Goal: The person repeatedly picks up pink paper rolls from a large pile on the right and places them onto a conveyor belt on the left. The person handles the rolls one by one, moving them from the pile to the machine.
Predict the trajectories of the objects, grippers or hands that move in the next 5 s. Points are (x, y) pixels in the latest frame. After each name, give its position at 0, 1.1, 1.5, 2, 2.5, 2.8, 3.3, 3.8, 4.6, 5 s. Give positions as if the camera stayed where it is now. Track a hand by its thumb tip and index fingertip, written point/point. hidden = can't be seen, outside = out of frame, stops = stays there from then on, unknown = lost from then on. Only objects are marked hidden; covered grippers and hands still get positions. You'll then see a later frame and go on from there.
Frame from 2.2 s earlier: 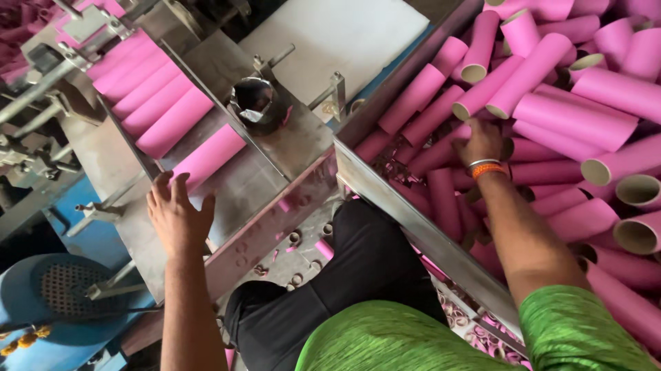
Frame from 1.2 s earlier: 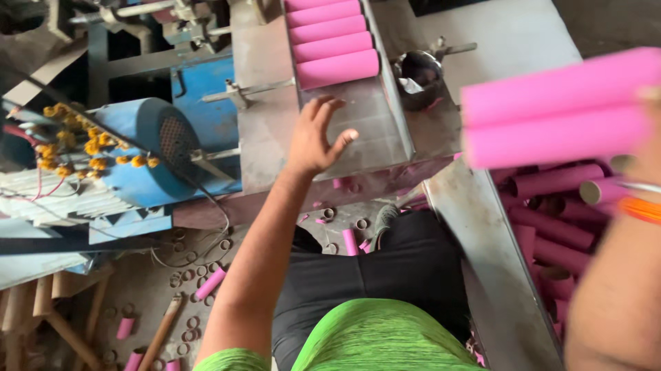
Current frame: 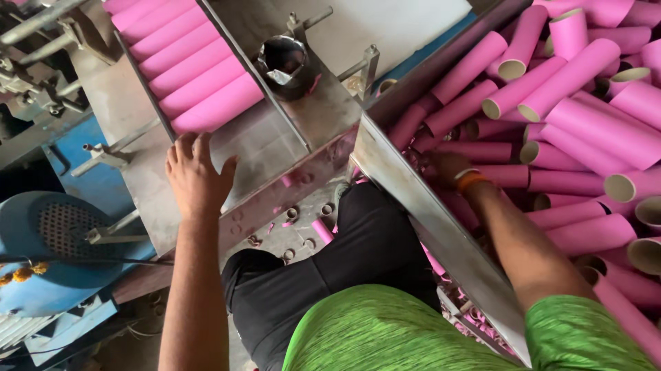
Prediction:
pair of pink paper rolls: hidden (464, 61) (265, 111) (242, 122) (195, 85) stops
pair of pink paper rolls: hidden hidden hidden hidden hidden hidden hidden hidden (475, 93) (269, 104)
left hand: (233, 159)/(208, 134) (231, 152)/(196, 133) (253, 170)/(218, 135) (240, 164)/(216, 138) (234, 161)/(208, 133) (230, 157)/(217, 143) (381, 361)/(409, 350) outside/(393, 361) (219, 169)/(195, 134) (233, 170)/(190, 135)
right hand: (426, 176)/(422, 161) (470, 20)/(465, 9) (266, 83)/(268, 77) (415, 94)/(421, 84) (445, 174)/(444, 164) (424, 164)/(429, 163) (436, 164)/(438, 151) (435, 161)/(430, 144) (486, 56)/(495, 53) (297, 66)/(293, 43)

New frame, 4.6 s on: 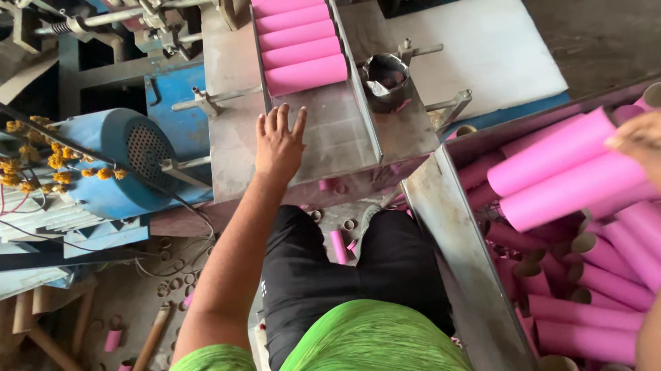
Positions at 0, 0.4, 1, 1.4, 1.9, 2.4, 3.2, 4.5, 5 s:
pair of pink paper rolls: (566, 171) (382, 106) (337, 106) (339, 58) (339, 58) (339, 58) (339, 58) hidden hidden
pair of pink paper rolls: hidden hidden hidden hidden hidden hidden (481, 197) (317, 85) (310, 53)
left hand: (304, 145)/(302, 107) (332, 150)/(311, 106) (327, 145)/(320, 109) (329, 139)/(320, 98) (333, 138)/(323, 106) (327, 135)/(318, 111) (324, 132)/(314, 109) (318, 137)/(308, 100) (321, 133)/(311, 106)
right hand: (594, 141)/(604, 141) (423, 84)/(430, 63) (515, 144)/(521, 138) (501, 243)/(499, 227) (476, 228)/(474, 225) (516, 187)/(539, 175) (497, 179)/(500, 163) (542, 189)/(551, 178) (463, 188)/(463, 171)

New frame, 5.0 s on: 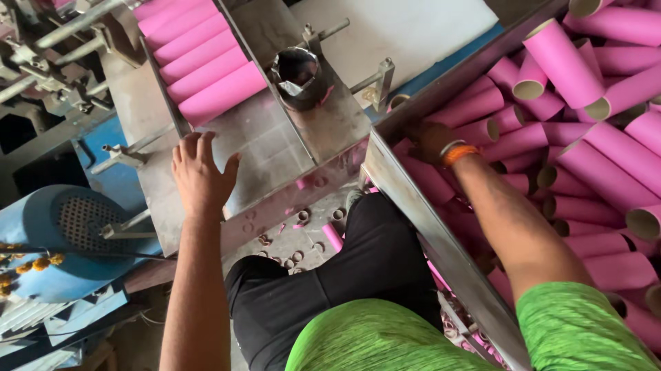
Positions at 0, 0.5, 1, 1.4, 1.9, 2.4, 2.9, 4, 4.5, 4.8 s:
pair of pink paper rolls: (434, 173) (472, 170) (261, 105) (236, 123) (222, 100) (201, 83) (201, 83) (201, 83) hidden hidden
pair of pink paper rolls: hidden hidden hidden hidden (476, 137) (457, 129) (490, 98) (228, 114) (212, 94) (212, 94)
left hand: (237, 156)/(213, 135) (230, 157)/(203, 135) (260, 178)/(227, 139) (226, 151)/(222, 140) (227, 156)/(212, 131) (232, 158)/(218, 136) (230, 157)/(211, 136) (236, 164)/(207, 133) stops
right hand: (410, 152)/(406, 136) (479, 131)/(476, 122) (300, 67)/(300, 42) (314, 74)/(316, 65) (514, 137)/(528, 117) (472, 115)/(497, 86) (506, 81)/(514, 72) (482, 102)/(491, 92) (508, 125)/(525, 102) (494, 120)/(498, 97)

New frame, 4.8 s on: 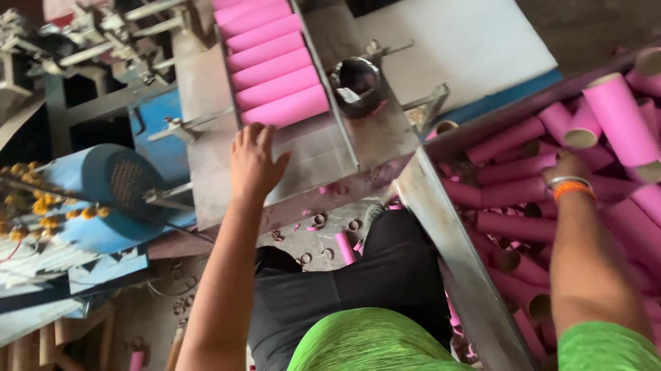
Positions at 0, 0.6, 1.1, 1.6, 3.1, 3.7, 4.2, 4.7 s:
pair of pink paper rolls: (514, 180) (391, 116) (297, 132) (293, 108) (282, 81) hidden hidden hidden
pair of pink paper rolls: hidden hidden hidden hidden (296, 121) (281, 88) stops
left hand: (286, 155)/(271, 127) (300, 168)/(273, 123) (301, 169)/(282, 139) (292, 161)/(280, 127) (295, 166)/(285, 132) (298, 160)/(283, 123) (293, 157)/(276, 121) (306, 168)/(272, 118)
right hand: (541, 167)/(549, 145) (440, 98)/(444, 65) (393, 111)/(400, 97) (502, 220)/(510, 200) (482, 140)/(491, 128) (479, 236)/(470, 216) (488, 211)/(484, 195) (509, 84)/(520, 59)

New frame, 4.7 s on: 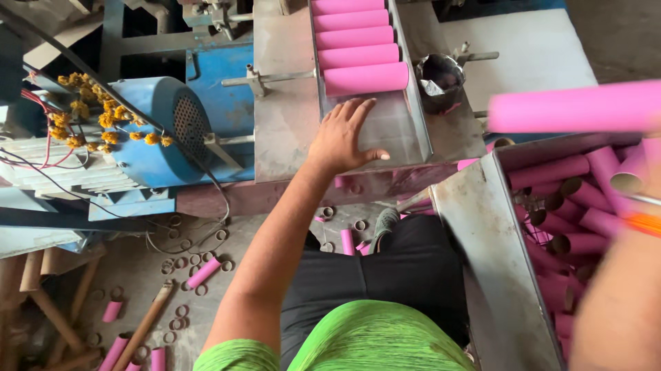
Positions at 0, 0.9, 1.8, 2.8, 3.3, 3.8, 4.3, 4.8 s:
pink paper roll: (573, 110) (374, 89) (375, 67) (375, 67) hidden hidden hidden hidden
pair of pink paper rolls: hidden hidden hidden (382, 113) (372, 89) (371, 65) stops
left hand: (387, 156)/(371, 97) (367, 135)/(367, 95) (370, 130)/(370, 94) (375, 150)/(375, 119) (382, 132)/(379, 94) (387, 132)/(386, 101) (384, 128)/(375, 95) (401, 142)/(387, 99)
right hand: (621, 133)/(642, 112) (578, 315)/(591, 304) (545, 269)/(548, 248) (491, 111)/(495, 102) (547, 255)/(545, 248) (505, 273)/(497, 255) (508, 249)/(506, 246) unknown

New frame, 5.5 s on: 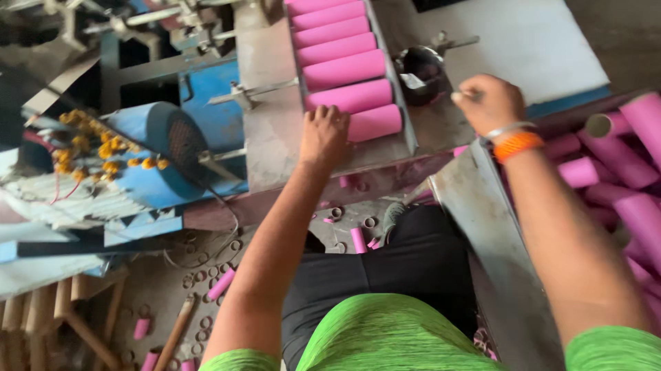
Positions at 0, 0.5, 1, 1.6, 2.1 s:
pair of pink paper rolls: (358, 111) (359, 88) (357, 76) stops
pair of pink paper rolls: hidden hidden (509, 215) (500, 220) (504, 200)
left hand: (353, 147)/(345, 118) (354, 130)/(343, 98) (356, 132)/(347, 106) (357, 135)/(349, 109) (355, 138)/(344, 112)
right hand: (455, 98)/(464, 92) (552, 212)/(558, 201) (540, 199)/(560, 183) (530, 203)/(533, 196) (528, 191)/(536, 181)

